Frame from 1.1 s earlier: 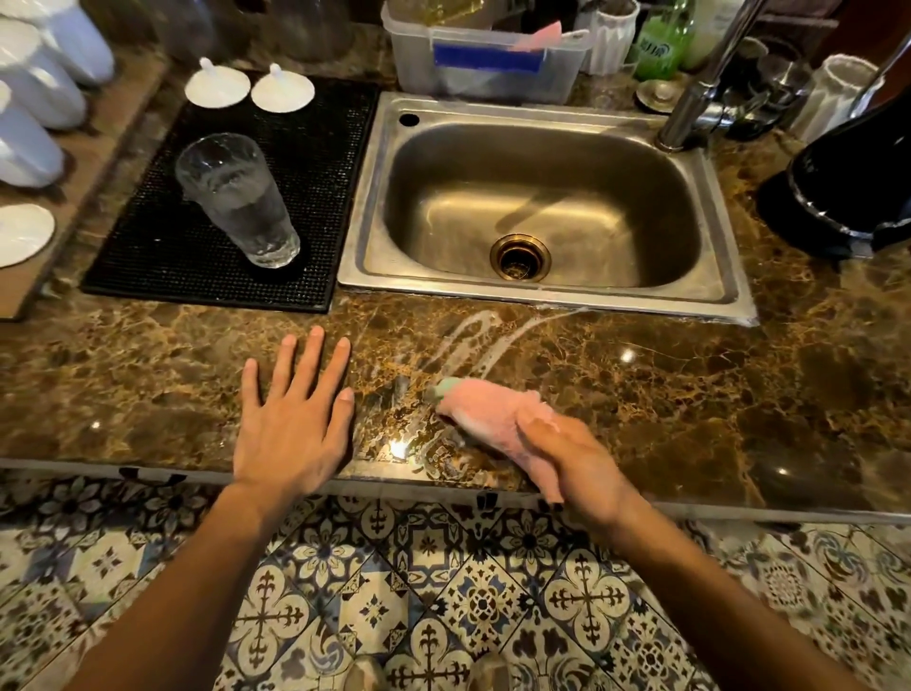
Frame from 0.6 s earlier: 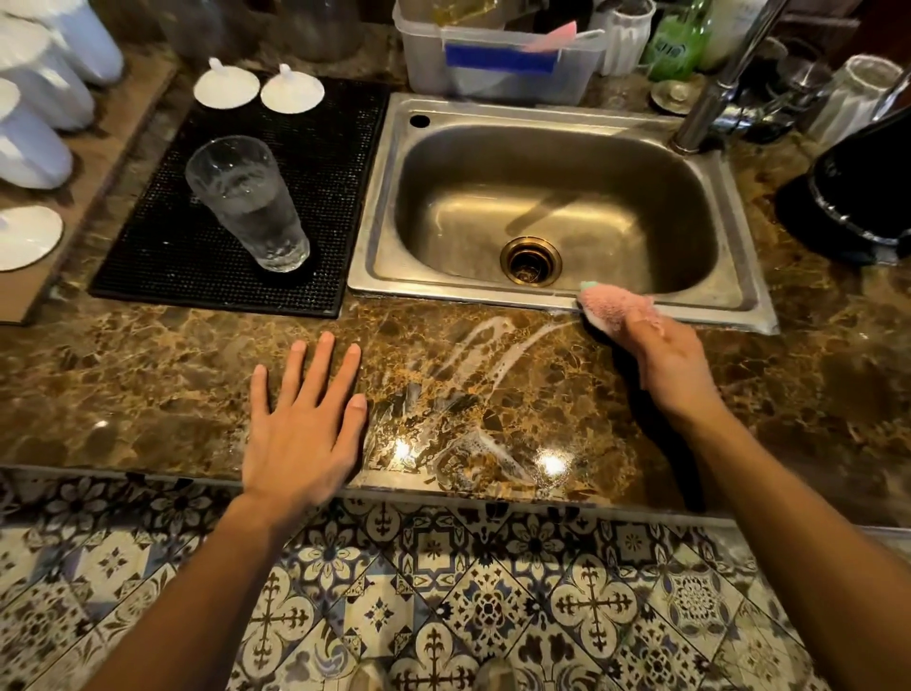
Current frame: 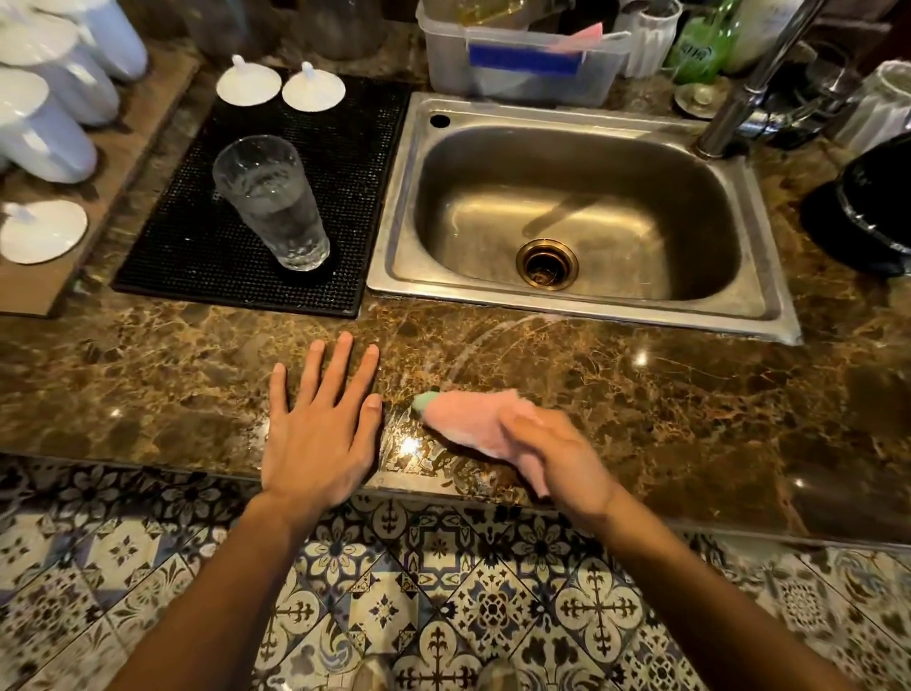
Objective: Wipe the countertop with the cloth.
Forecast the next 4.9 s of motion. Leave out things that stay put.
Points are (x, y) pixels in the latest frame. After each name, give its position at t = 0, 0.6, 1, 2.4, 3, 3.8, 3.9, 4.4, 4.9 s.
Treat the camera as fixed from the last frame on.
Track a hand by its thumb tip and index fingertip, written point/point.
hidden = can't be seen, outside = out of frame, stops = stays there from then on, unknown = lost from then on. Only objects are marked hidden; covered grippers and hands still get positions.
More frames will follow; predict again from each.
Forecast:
pink and green cloth: (483, 426) (539, 304) (415, 406) (650, 548) outside (629, 347) (670, 294) (523, 318) (380, 363)
left hand: (372, 394)/(367, 345) (369, 391)/(364, 342) (356, 393)/(344, 343) (571, 576)/(591, 489) outside/(787, 592) (379, 368)/(371, 347) (347, 368)/(341, 344) (326, 383)/(316, 336) (305, 394)/(306, 349)
right hand: (496, 409)/(470, 425) (549, 311)/(527, 314) (430, 402)/(423, 437) (736, 552)/(689, 488) outside/(903, 499) (635, 316)/(628, 321) (660, 292)/(647, 284) (498, 327)/(512, 297) (374, 380)/(351, 347)

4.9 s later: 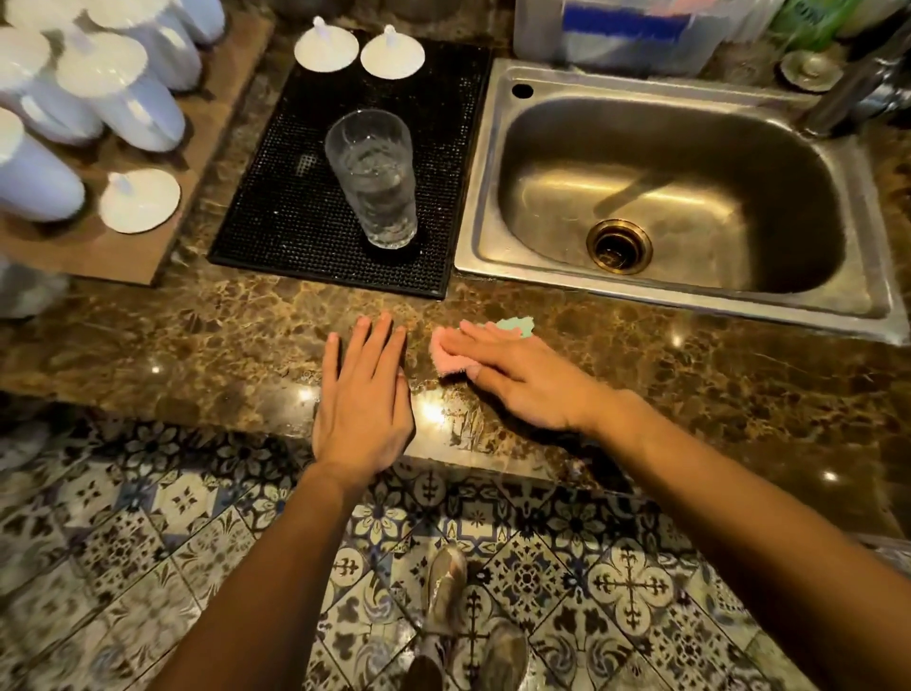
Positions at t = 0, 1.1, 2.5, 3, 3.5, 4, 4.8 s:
pink and green cloth: (473, 346) (632, 408) outside outside outside (873, 400) outside
left hand: (400, 374)/(396, 328) (405, 371)/(402, 330) outside outside outside (854, 374)/(850, 373) outside/(908, 365)
right hand: (468, 363)/(442, 328) (642, 422)/(634, 383) outside outside outside (895, 384)/(903, 382) outside

